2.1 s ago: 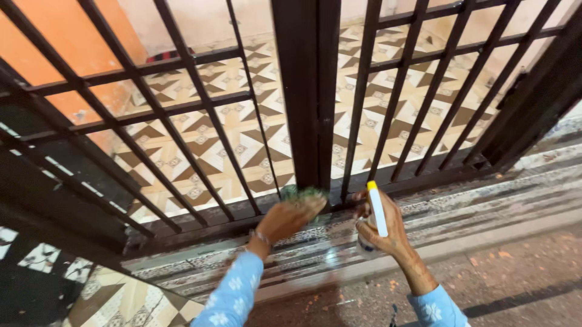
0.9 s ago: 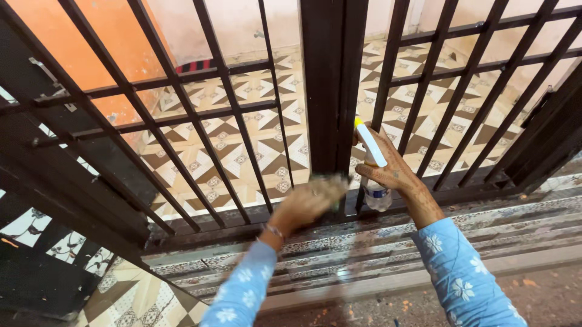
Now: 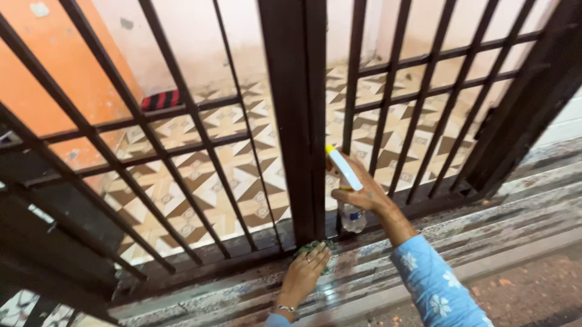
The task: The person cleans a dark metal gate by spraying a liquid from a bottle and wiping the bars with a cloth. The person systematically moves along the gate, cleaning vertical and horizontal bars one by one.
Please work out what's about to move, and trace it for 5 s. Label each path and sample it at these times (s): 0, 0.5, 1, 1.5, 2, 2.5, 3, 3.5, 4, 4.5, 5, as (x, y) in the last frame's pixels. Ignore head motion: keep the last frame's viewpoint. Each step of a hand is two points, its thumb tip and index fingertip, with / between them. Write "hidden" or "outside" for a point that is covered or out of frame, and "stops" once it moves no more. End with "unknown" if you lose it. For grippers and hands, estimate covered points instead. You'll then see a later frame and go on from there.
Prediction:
green patterned cloth: (315, 250) (300, 105) (306, 193) (300, 216) (284, 159) (301, 235) (301, 179) (324, 208) (331, 138) (324, 226) (320, 124)
clear spray bottle with white and yellow head: (349, 189) (345, 188) (343, 191) (338, 193) (332, 208) (336, 213) (346, 212) (354, 191) (360, 197) (359, 206) (360, 208)
left hand: (316, 260)/(329, 247) (295, 130)/(312, 103) (312, 210)/(321, 194) (298, 229)/(313, 212) (287, 183)/(290, 154) (304, 245)/(308, 230) (315, 198)/(312, 175) (318, 216)/(329, 201) (336, 156)/(343, 137) (327, 241)/(333, 228) (327, 138)/(335, 121)
right hand: (335, 191)/(332, 165) (330, 193)/(327, 166) (326, 195)/(328, 160) (324, 196)/(332, 160) (316, 216)/(321, 182) (320, 218)/(318, 185) (332, 220)/(333, 176) (336, 196)/(344, 160) (348, 200)/(349, 170) (346, 208)/(349, 186) (344, 211)/(348, 183)

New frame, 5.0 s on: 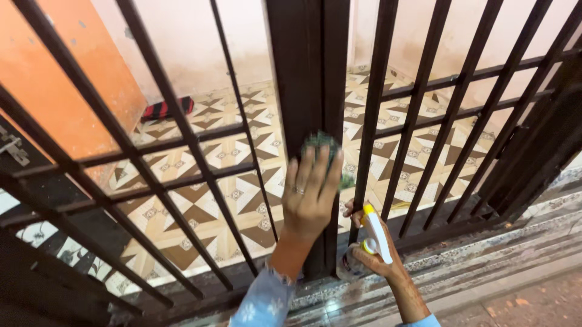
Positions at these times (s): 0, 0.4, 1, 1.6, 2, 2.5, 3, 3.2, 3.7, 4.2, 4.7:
green patterned cloth: (322, 154) (334, 239) (335, 124) (325, 259) (316, 277) (331, 212) (338, 198) (342, 195) (349, 194) (375, 139) (351, 220)
clear spray bottle with white and yellow head: (369, 245) (369, 240) (381, 236) (371, 258) (385, 285) (398, 257) (389, 265) (379, 282) (393, 310) (425, 288) (417, 232)
left hand: (330, 169)/(339, 151) (331, 251)/(339, 236) (328, 155)/(337, 130) (318, 276)/(329, 256) (302, 293)/(307, 269) (316, 223)/(316, 201) (329, 209)/(330, 185) (329, 203)/(335, 183) (332, 200)/(346, 179) (352, 143)/(354, 113) (343, 229)/(351, 208)
right hand: (350, 248)/(355, 215) (351, 248)/(353, 199) (364, 240)/(368, 214) (359, 258)/(357, 217) (368, 281)/(364, 253) (372, 258)/(368, 227) (371, 265)/(369, 241) (365, 282)/(367, 264) (379, 311)/(371, 283) (410, 291)/(401, 258) (395, 228)/(396, 195)

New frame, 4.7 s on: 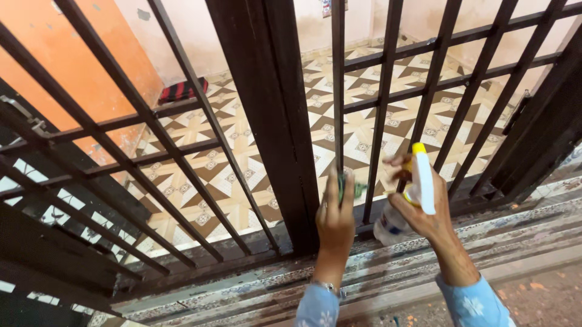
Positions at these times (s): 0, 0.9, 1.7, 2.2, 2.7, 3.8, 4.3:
green patterned cloth: (349, 187) (363, 154) (348, 162) (337, 215) (322, 124) (329, 156) (329, 237)
clear spray bottle with white and yellow head: (409, 198) (384, 199) (378, 202) (393, 214) (392, 185) (385, 182) (383, 185)
left hand: (342, 195)/(349, 175) (348, 168)/(350, 139) (351, 169)/(344, 167) (342, 216)/(334, 221) (330, 131)/(319, 134) (334, 164)/(317, 150) (331, 239)/(317, 225)
right hand: (389, 194)/(392, 163) (359, 203)/(360, 190) (359, 207)/(362, 196) (377, 210)/(374, 185) (375, 184)/(379, 152) (368, 185)/(382, 146) (366, 186)/(384, 149)

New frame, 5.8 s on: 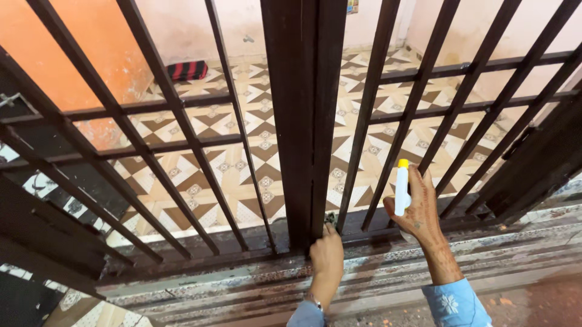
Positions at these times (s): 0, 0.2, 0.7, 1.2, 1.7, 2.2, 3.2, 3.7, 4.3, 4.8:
green patterned cloth: (330, 221) (330, 225) (333, 221) (333, 224) (362, 261) (357, 220) (378, 141) (358, 199) (368, 141) (358, 204)
clear spray bottle with white and yellow head: (403, 198) (403, 200) (401, 191) (403, 194) (400, 196) (395, 212) (433, 205) (410, 193) (411, 189) (412, 194)
left hand: (330, 237)/(326, 227) (331, 238)/(330, 234) (333, 237)/(332, 235) (335, 235)/(334, 236) (358, 259)/(352, 262) (355, 223)/(347, 212) (380, 156)/(362, 140) (363, 202)/(353, 198) (378, 148)/(370, 149) (366, 199)/(353, 194)
right hand: (391, 198)/(406, 165) (390, 197)/(401, 166) (390, 193)/(403, 163) (387, 193)/(406, 160) (386, 196)/(403, 162) (381, 212)/(390, 176) (404, 196)/(427, 170) (387, 190)/(401, 171) (395, 191)/(403, 169) (391, 196)/(401, 170)

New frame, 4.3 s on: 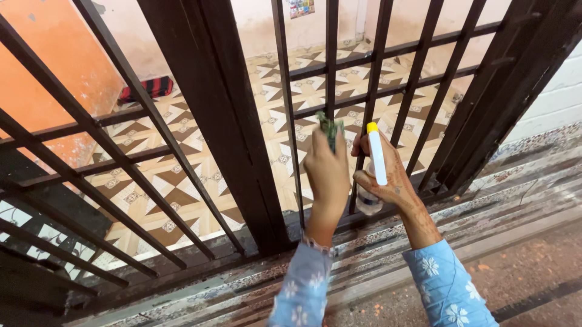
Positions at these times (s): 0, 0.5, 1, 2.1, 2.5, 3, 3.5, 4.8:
green patterned cloth: (329, 130) (330, 192) (330, 184) (340, 205) (339, 209) (339, 214) (328, 153) (358, 130)
clear spray bottle with white and yellow head: (373, 170) (374, 175) (373, 177) (377, 287) (413, 259) (366, 284) (427, 225) (407, 197)
left hand: (339, 136)/(332, 137) (336, 186)/(324, 183) (333, 184)/(331, 184) (344, 204)/(336, 204) (341, 207)/(334, 205) (337, 221)/(331, 209) (337, 168)/(324, 156) (367, 142)/(358, 141)
right hand: (359, 174)/(363, 153) (356, 179)/(362, 153) (353, 183)/(358, 154) (364, 267)/(364, 259) (409, 239)/(410, 232) (354, 286)/(347, 260) (411, 222)/(413, 195) (392, 202)/(393, 178)

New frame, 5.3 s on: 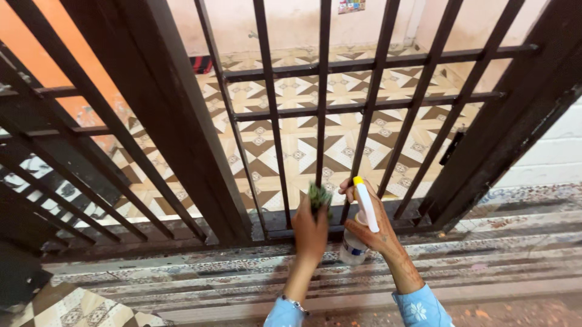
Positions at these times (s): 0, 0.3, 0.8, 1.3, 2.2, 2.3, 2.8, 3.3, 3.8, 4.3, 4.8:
green patterned cloth: (318, 197) (320, 134) (321, 210) (319, 166) (352, 150) (347, 174) (348, 135) (344, 214) (353, 143) (337, 219) (384, 156)
clear spray bottle with white and yellow head: (361, 221) (358, 219) (358, 221) (356, 223) (438, 197) (434, 196) (413, 198) (413, 199) (413, 195) (412, 197) (420, 205)
left hand: (324, 201)/(321, 196) (324, 148)/(316, 135) (327, 210)/(318, 201) (323, 175)/(316, 172) (359, 169)/(345, 156) (355, 187)/(342, 175) (360, 153)/(354, 144) (350, 220)/(335, 205) (357, 159)/(350, 148) (351, 234)/(341, 215) (390, 176)/(377, 156)
right hand: (348, 224)/(349, 201) (346, 221)/(349, 199) (345, 218)/(352, 203) (343, 219)/(350, 202) (414, 191)/(440, 157) (410, 190)/(430, 158) (396, 194)/(416, 166) (394, 195)/(419, 165) (395, 197)/(417, 168) (400, 207)/(413, 166) (405, 216)/(407, 178)

